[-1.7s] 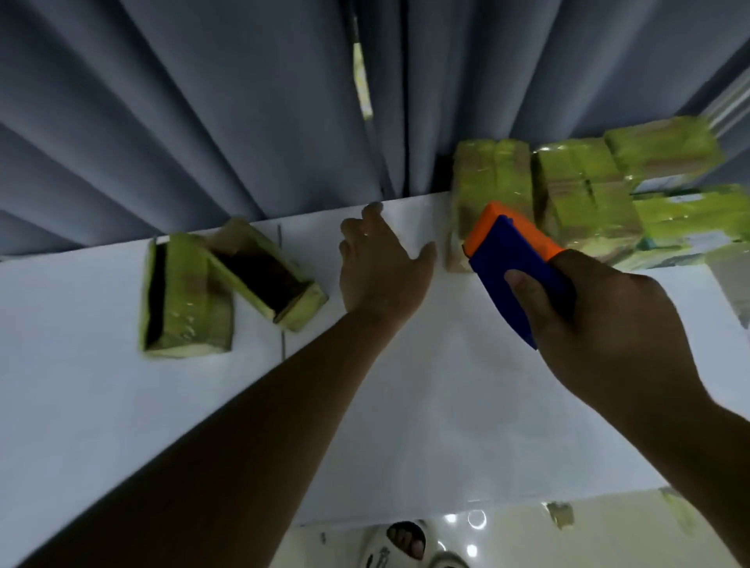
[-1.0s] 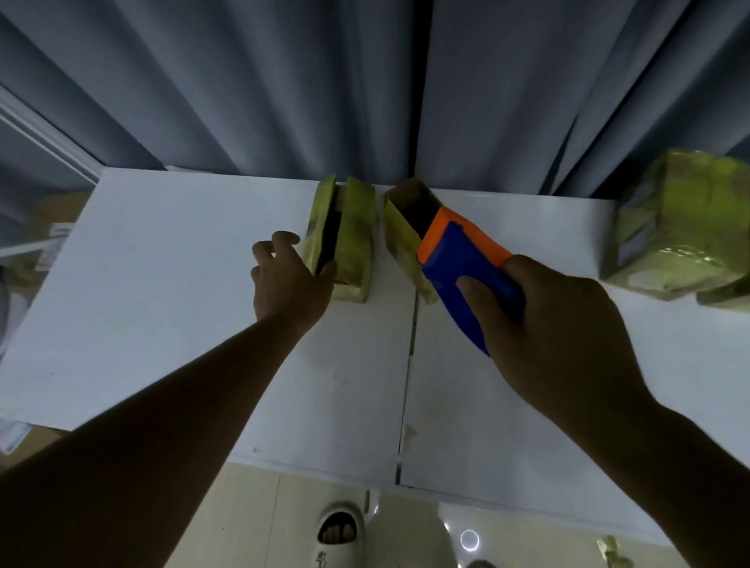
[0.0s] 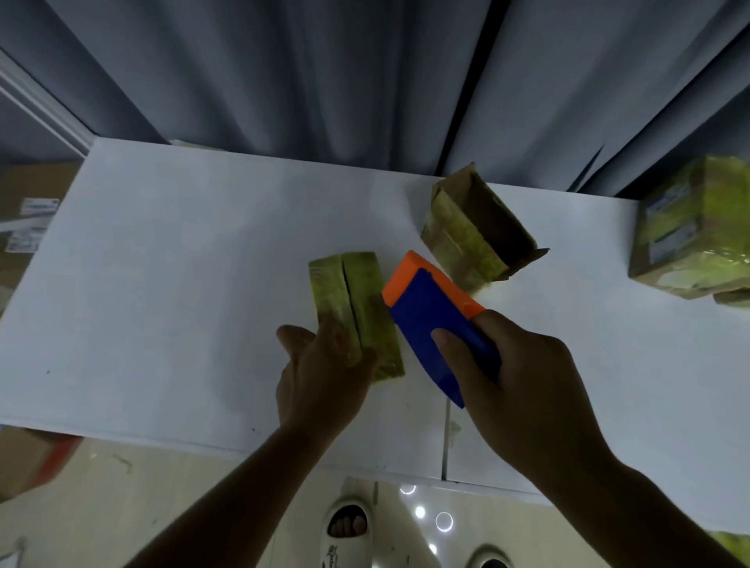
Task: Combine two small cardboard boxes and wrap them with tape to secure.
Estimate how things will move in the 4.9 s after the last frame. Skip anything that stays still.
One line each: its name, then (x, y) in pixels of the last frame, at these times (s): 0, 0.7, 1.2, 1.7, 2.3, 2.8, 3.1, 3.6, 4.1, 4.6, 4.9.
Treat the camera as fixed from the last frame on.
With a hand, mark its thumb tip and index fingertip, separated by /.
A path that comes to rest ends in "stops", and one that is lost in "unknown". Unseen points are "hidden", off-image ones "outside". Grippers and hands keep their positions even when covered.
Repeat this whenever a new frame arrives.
small yellow-taped cardboard box: (355, 314) (372, 318) (370, 326) (365, 324) (361, 329) (355, 334) (358, 328) (373, 330) (380, 340) stops
blue and orange tape dispenser: (439, 328) (448, 322) (421, 321) (409, 309) (403, 300) (401, 299) (402, 297) (409, 298) (403, 310) (399, 312) (395, 313)
left hand: (376, 346)/(344, 322) (374, 324)/(378, 324) (351, 273)/(362, 296) (358, 266)/(359, 291) (354, 251)/(350, 265) (358, 256)/(364, 263) (354, 252)/(362, 264) (383, 297)/(358, 264) (346, 287)/(357, 280) (352, 273)/(355, 272) (351, 280)/(355, 272)
right hand: (442, 335)/(465, 363) (481, 301)/(457, 302) (456, 299)/(435, 297) (442, 297)/(425, 291) (435, 288)/(419, 282) (434, 304)/(412, 296) (437, 287)/(418, 281) (440, 283)/(426, 275) (430, 286)/(423, 295) (420, 295)/(414, 305) (415, 297)/(409, 308)

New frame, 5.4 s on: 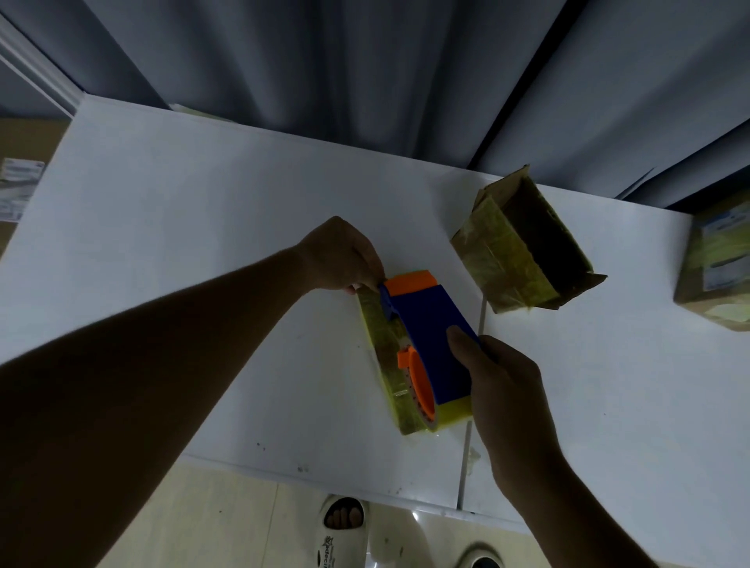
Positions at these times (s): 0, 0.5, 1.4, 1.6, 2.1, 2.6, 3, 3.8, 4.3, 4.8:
small yellow-taped cardboard box: (395, 354) (396, 350) (404, 348) (405, 348) (409, 351) (413, 349) (415, 351) (419, 353) (423, 376) (420, 375)
blue and orange tape dispenser: (430, 347) (438, 365) (452, 401) (451, 402) (460, 419) (485, 476) (512, 531) outside outside outside
left hand: (377, 288)/(381, 281) (388, 288)/(384, 280) (412, 288)/(391, 286) (413, 282)/(396, 285) (420, 320)/(400, 296) (419, 320)/(403, 299) (420, 321)/(406, 296) (420, 323)/(404, 293) (478, 413)/(445, 313) (477, 437)/(444, 315)
right hand: (454, 332)/(443, 349) (455, 338)/(451, 363) (469, 378)/(466, 408) (466, 377)/(470, 410) (470, 395)/(471, 428) (502, 459)/(496, 489) (551, 543)/(517, 535) outside (505, 559)/outside outside

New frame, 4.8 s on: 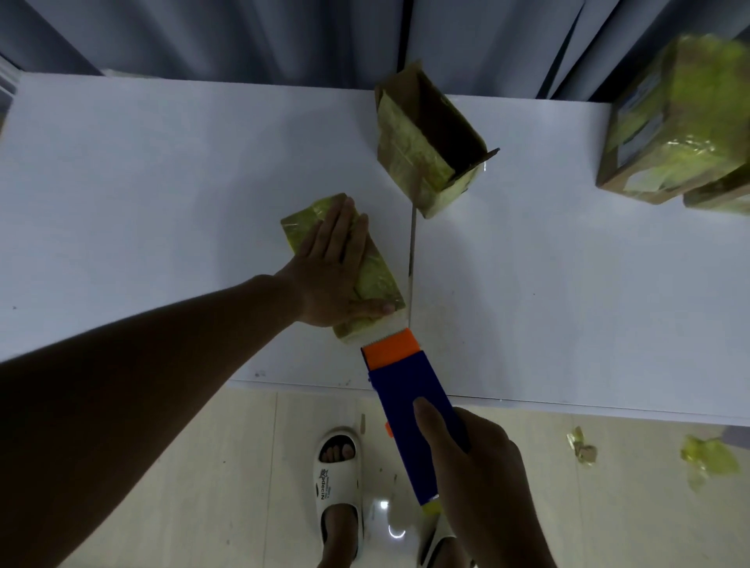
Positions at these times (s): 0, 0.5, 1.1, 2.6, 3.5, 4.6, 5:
blue and orange tape dispenser: (414, 416) (405, 388) (429, 399) (492, 402) (398, 400) (376, 369) (375, 377)
left hand: (390, 305)/(362, 213) (388, 306)/(361, 214) (388, 287)/(361, 206) (382, 285)/(386, 282) (324, 355)/(339, 349) (302, 339)/(305, 354) (314, 341)/(324, 345)
right hand: (421, 393)/(412, 430) (409, 361)/(412, 394) (427, 367)/(441, 400) (530, 386)/(495, 389) (409, 387)/(418, 410) (396, 369)/(385, 370) (403, 375)/(382, 380)

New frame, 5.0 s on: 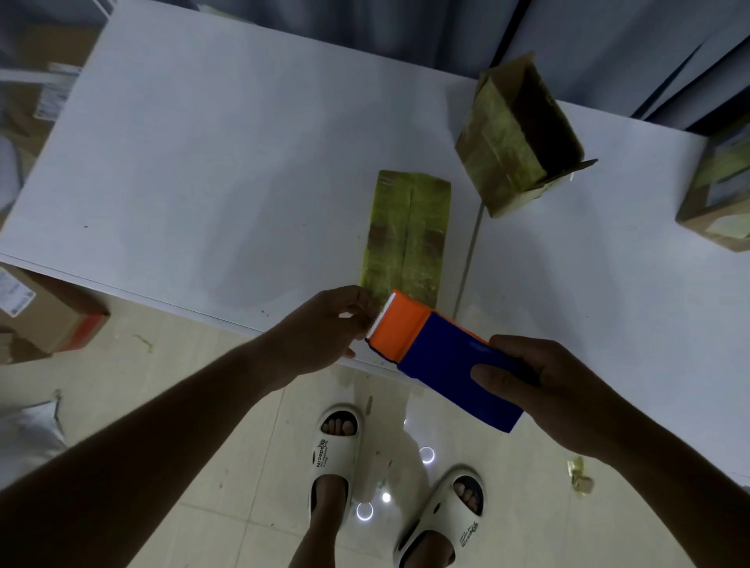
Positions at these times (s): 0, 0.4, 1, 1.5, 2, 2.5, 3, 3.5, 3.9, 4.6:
blue and orange tape dispenser: (448, 363) (452, 366) (471, 384) (501, 350) (494, 339) (503, 338) (509, 332) (539, 329) (575, 306) (524, 324)
left hand: (371, 316)/(383, 322) (379, 299)/(383, 308) (335, 292)/(342, 304) (343, 295)/(349, 301) (346, 296)/(350, 297) (400, 329)/(397, 311) (404, 305)/(401, 301) (403, 310)/(403, 303) (400, 309)/(398, 306) (450, 307)/(428, 304)
right hand: (475, 368)/(458, 368) (480, 371)/(474, 393) (494, 382)/(489, 402) (522, 357)/(520, 356) (518, 350)/(509, 341) (525, 352)/(520, 346) (527, 346)/(531, 344) (540, 326)/(564, 342) (477, 305)/(505, 310) (515, 317)/(553, 355)

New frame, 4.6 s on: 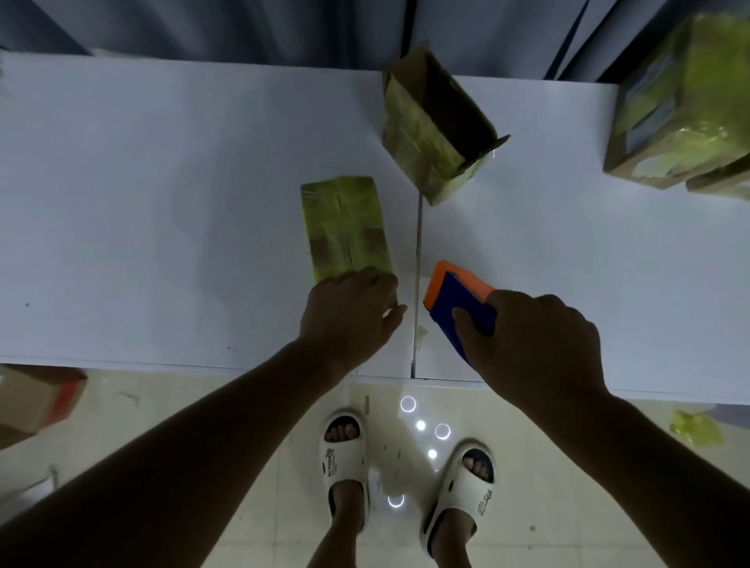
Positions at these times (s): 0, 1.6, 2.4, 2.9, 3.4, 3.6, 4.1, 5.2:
small yellow-taped cardboard box: (348, 240) (306, 266) (297, 265) (297, 265) (297, 265) (297, 265) (297, 265) (296, 256)
blue and orange tape dispenser: (466, 312) (462, 375) (395, 430) (347, 375) (390, 334) (401, 323) (409, 314) (408, 309)
left hand: (404, 305)/(381, 307) (320, 291)/(286, 254) (334, 365)/(356, 361) (280, 354)/(289, 362) (245, 348)/(253, 352) (257, 345)/(264, 339) (281, 342)/(240, 317) (326, 322)/(317, 314)
right hand: (457, 306)/(497, 335) (496, 362)/(465, 363) (418, 433)/(425, 437) (352, 378)/(381, 378) (398, 328)/(430, 332) (400, 326)/(415, 316) (415, 321)/(435, 311) (414, 317)/(438, 314)

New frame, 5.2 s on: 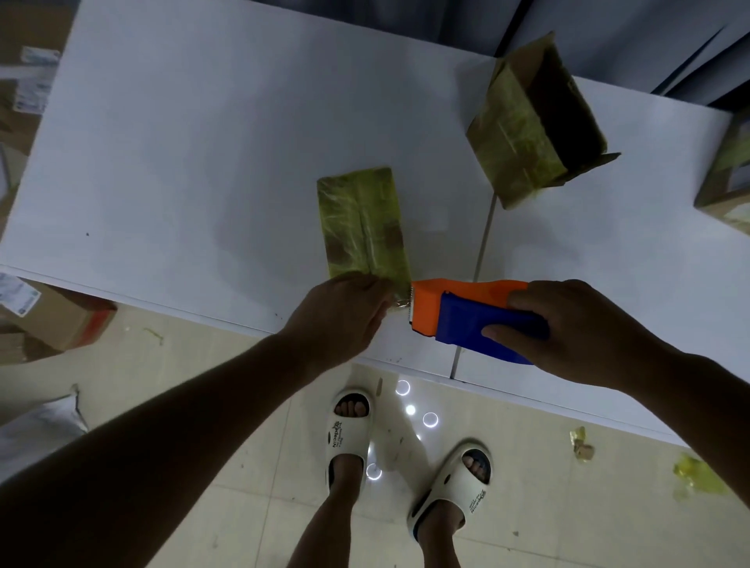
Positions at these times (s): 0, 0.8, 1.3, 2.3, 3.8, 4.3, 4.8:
small yellow-taped cardboard box: (364, 238) (364, 237) (369, 238) (465, 283) outside outside outside
blue and orange tape dispenser: (483, 319) (583, 298) (477, 315) (552, 407) outside outside outside
left hand: (384, 310)/(378, 302) (385, 311)/(372, 303) (399, 317)/(387, 299) (448, 332)/(414, 261) outside outside outside
right hand: (493, 330)/(511, 329) (474, 309)/(510, 311) (466, 306)/(507, 335) (557, 401)/(584, 457) outside outside outside

